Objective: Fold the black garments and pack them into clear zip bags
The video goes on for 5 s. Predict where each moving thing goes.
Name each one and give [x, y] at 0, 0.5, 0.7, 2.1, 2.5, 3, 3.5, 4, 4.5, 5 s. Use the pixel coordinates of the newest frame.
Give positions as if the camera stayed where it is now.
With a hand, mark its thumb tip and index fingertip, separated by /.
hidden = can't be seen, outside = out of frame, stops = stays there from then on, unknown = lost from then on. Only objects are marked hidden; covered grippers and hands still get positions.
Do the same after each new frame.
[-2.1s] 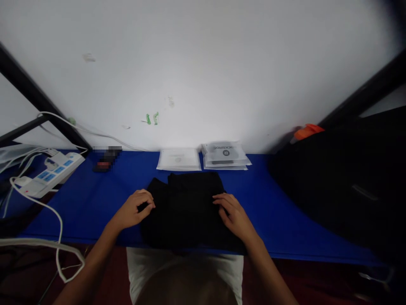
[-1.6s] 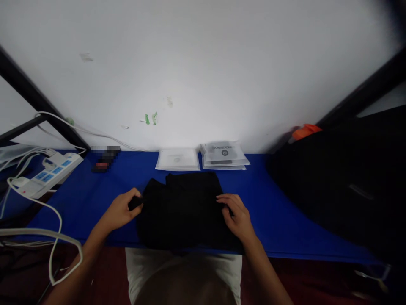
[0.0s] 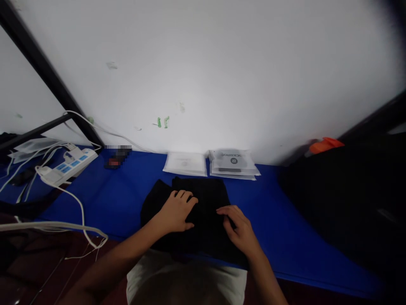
clear zip bag with logo: [186, 164] [186, 164] [186, 164] [198, 200] [200, 191] [199, 194] [191, 204] [234, 158] [237, 160] [237, 160]
left hand: [193, 222]/[197, 204] [196, 213]/[205, 206] [185, 181]/[187, 180] [183, 223]/[205, 210] [180, 208]/[185, 209] [179, 205]/[182, 210] [176, 211]/[179, 213] [163, 240]/[172, 223] [157, 240]/[158, 233] [153, 217]/[154, 218]
right hand: [226, 216]/[217, 214] [212, 220]/[201, 201] [221, 223]/[205, 214] [191, 206]/[190, 197] [187, 212]/[180, 207] [193, 201]/[187, 204] [203, 210]/[191, 201] [244, 170]/[232, 156] [220, 209]/[215, 188] [235, 233]/[228, 230]

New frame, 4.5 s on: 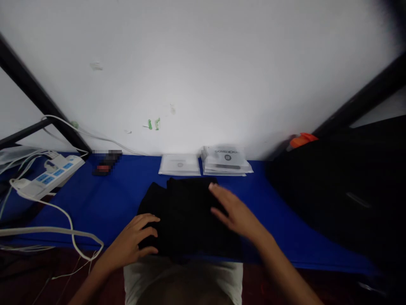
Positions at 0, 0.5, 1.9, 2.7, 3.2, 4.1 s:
black fabric sleeve: [189, 229] [189, 228] [184, 211] [180, 205] [188, 211] [197, 216]
left hand: [155, 246]/[156, 238] [149, 222]/[151, 223] [145, 208]/[147, 214] [144, 189]/[134, 180] [160, 205]/[153, 198] [194, 219]/[198, 213]
right hand: [215, 207]/[210, 187] [231, 229]/[224, 226] [219, 214]/[217, 210] [223, 215]/[220, 207] [222, 213]/[220, 207] [206, 222]/[195, 208]

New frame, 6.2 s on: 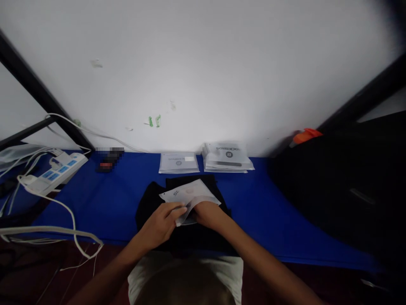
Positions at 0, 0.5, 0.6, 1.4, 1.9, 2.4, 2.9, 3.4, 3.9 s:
black fabric sleeve: hidden hidden hidden [189, 212] [189, 212] [185, 217] [189, 206] [186, 206] [181, 209]
clear zip bag with logo: [190, 199] [197, 193] [195, 193] [212, 159] [229, 148] [235, 150] stops
left hand: [173, 216]/[188, 209] [177, 207]/[182, 211] [172, 204]/[178, 207] [177, 230]/[172, 202] [180, 250]/[181, 210] [151, 246]/[155, 244] [170, 189]/[170, 182] [158, 201]/[158, 202] [143, 210]/[147, 214]
right hand: [188, 210]/[184, 201] [183, 211]/[176, 212] [194, 203]/[185, 206] [228, 170]/[213, 156] [235, 164]/[229, 148] [223, 258]/[212, 239] [214, 188]/[210, 179] [223, 220]/[218, 217] [214, 211]/[211, 210]

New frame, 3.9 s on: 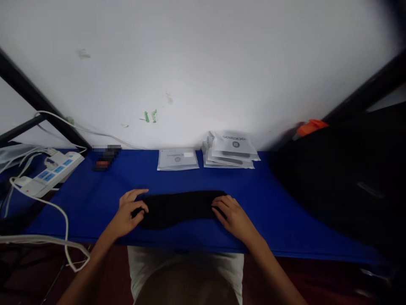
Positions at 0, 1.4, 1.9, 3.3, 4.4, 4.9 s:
black fabric sleeve: [180, 208] [189, 208] [191, 230] [193, 209] hidden hidden
clear zip bag with logo: [178, 158] [178, 158] [180, 159] [192, 202] [200, 216] [233, 144]
left hand: [142, 209]/[146, 213] [180, 213]/[184, 204] [175, 173]/[176, 170] [176, 218]/[193, 208] [181, 220]/[189, 223] [184, 217]/[187, 205]
right hand: [215, 208]/[211, 207] [219, 209]/[216, 199] [189, 251]/[184, 215] [192, 207]/[184, 200] [211, 217]/[197, 200] [225, 153]/[225, 139]

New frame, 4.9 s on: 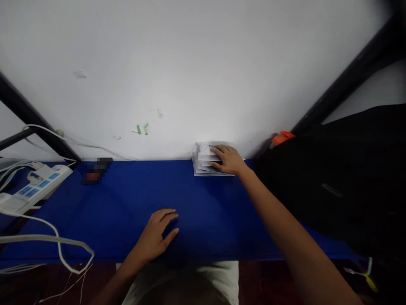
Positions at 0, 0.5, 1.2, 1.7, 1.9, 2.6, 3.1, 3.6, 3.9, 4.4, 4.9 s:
clear zip bag with logo: [219, 153] [217, 157] [236, 158] [236, 158] [236, 158] [236, 158] [236, 158] [236, 158] [236, 158] [234, 157] [179, 194]
left hand: [175, 226]/[178, 214] [176, 233]/[176, 215] [169, 224]/[169, 207] [171, 225]/[170, 204] [172, 225]/[170, 204] unknown
right hand: [213, 161]/[212, 148] [204, 164]/[209, 154] [203, 205]/[202, 184] [194, 226]/[193, 205] [194, 226]/[193, 205] [195, 225]/[193, 205] [195, 225]/[193, 205] [196, 223]/[193, 206] [218, 196]/[212, 185] [236, 162]/[234, 158] [178, 209]/[170, 206]

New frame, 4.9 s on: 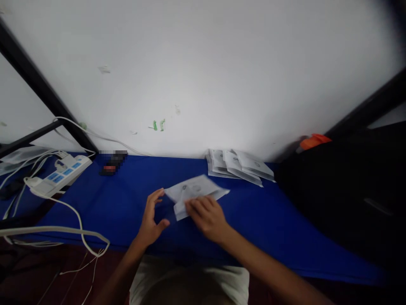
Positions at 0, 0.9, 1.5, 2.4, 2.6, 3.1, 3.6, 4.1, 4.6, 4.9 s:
black fabric sleeve: hidden hidden hidden hidden hidden [182, 200] [191, 217] [198, 217] [182, 211] [176, 208]
clear zip bag with logo: [194, 194] [179, 201] [171, 201] [187, 198] [185, 195] [182, 188] [188, 176] [188, 165] stops
left hand: [171, 221]/[166, 192] [183, 215]/[191, 214] [190, 218]/[194, 219] [169, 213]/[167, 207] [177, 207]/[179, 205] [175, 199]/[182, 191] [177, 187]/[178, 179] [207, 235]/[202, 197] [157, 205]/[164, 187] [133, 196]/[139, 189]
right hand: [192, 209]/[183, 204] [207, 219]/[199, 213] [202, 224]/[192, 226] [223, 209]/[218, 213] [213, 216]/[206, 214] [187, 199]/[180, 191] [211, 226]/[191, 219] [210, 216]/[205, 212] [208, 218]/[197, 209] [220, 213]/[208, 204]

